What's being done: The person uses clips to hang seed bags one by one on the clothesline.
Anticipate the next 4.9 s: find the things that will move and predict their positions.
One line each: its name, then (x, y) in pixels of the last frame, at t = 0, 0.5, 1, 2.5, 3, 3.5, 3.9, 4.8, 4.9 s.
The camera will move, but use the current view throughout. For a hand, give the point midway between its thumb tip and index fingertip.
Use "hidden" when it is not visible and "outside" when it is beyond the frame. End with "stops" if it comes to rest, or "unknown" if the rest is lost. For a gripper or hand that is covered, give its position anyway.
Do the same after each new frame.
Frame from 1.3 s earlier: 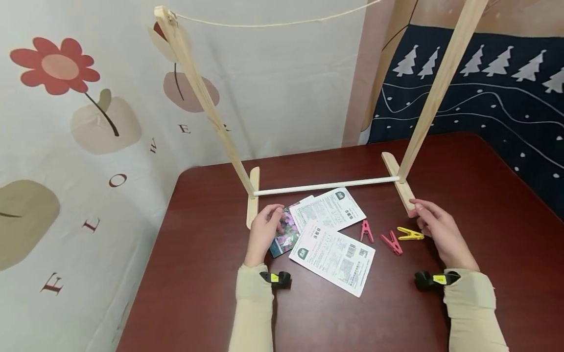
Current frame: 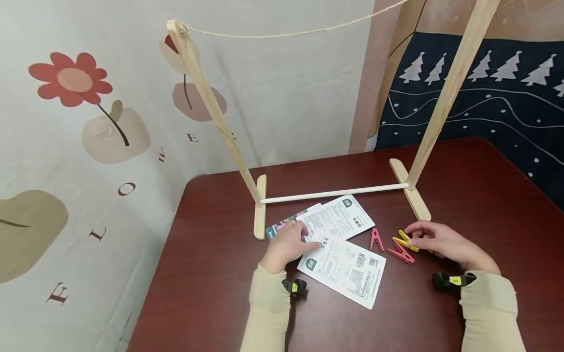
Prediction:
white seed packet: (342, 269) (342, 269) (346, 272) (334, 268) (337, 267) (333, 257) (333, 257) (330, 248) (329, 247)
yellow clothespin: (406, 241) (404, 241) (400, 241) (396, 237) (397, 229) (401, 228) stops
left hand: (305, 243) (303, 250) (309, 253) (297, 242) (300, 241) (293, 240) (292, 238) (288, 229) (287, 230)
right hand: (402, 238) (397, 236) (394, 240) (387, 234) (388, 225) (397, 221) stops

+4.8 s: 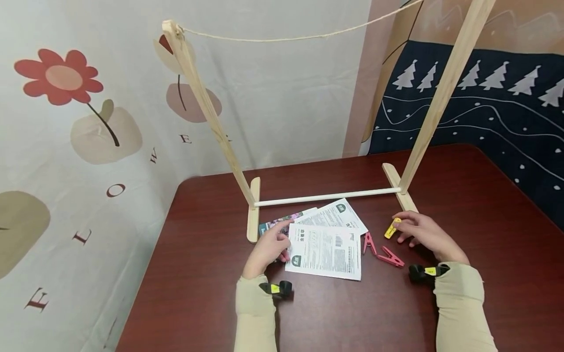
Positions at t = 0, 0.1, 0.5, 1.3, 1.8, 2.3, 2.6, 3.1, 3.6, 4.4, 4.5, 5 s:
white seed packet: (323, 251) (323, 250) (319, 244) (315, 239) (313, 238) (312, 236) (312, 232) (313, 226) (310, 220) (300, 203) (294, 199) (281, 195)
left hand: (282, 232) (280, 234) (276, 235) (276, 231) (274, 230) (273, 232) (272, 233) (274, 229) (273, 226) (271, 223) (269, 219) (265, 219)

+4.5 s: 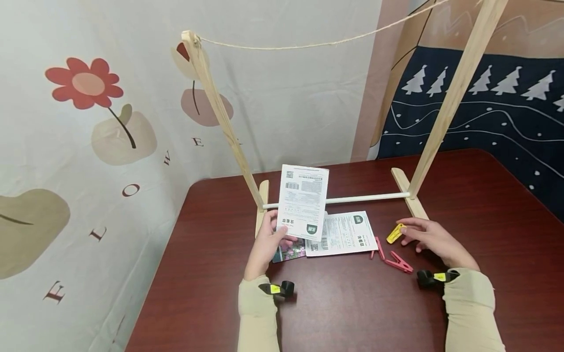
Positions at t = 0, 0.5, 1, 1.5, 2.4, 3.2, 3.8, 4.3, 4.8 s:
white seed packet: (302, 201) (289, 197) (290, 200) (284, 196) (288, 191) (288, 190) (285, 178) (275, 162) (273, 154)
yellow clothespin: (395, 233) (391, 229) (388, 230) (390, 223) (390, 202) (383, 180) (376, 170) (366, 158) (355, 143)
left hand: (277, 221) (273, 221) (273, 223) (266, 218) (265, 213) (264, 214) (263, 202) (254, 190) (248, 182)
right hand: (392, 227) (390, 230) (389, 230) (391, 221) (394, 202) (387, 178) (383, 166) (371, 153) (357, 138)

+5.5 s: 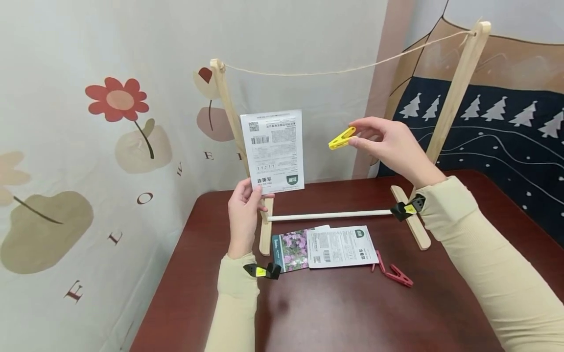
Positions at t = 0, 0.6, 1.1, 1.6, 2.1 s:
white seed packet: (273, 152) (271, 150) (271, 143) (276, 136) (274, 134)
yellow clothespin: (342, 138) (334, 125) (326, 100) (317, 83) (303, 78)
left hand: (252, 182) (247, 180) (243, 178) (244, 170) (242, 170)
right hand: (343, 134) (336, 120) (328, 95) (318, 78) (303, 70)

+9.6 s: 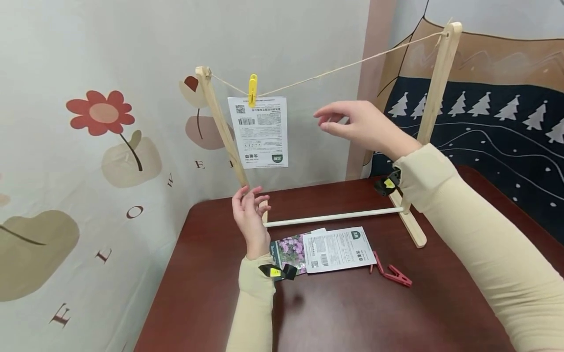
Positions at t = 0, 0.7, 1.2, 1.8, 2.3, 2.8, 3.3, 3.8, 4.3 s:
left hand: (242, 191) (262, 194) (284, 198) (286, 201) (289, 205) (291, 212) (292, 216) (296, 219) (299, 223)
right hand: (311, 121) (341, 161) (354, 181) (379, 199) (384, 215) (388, 228) (380, 239) (374, 252) (373, 260)

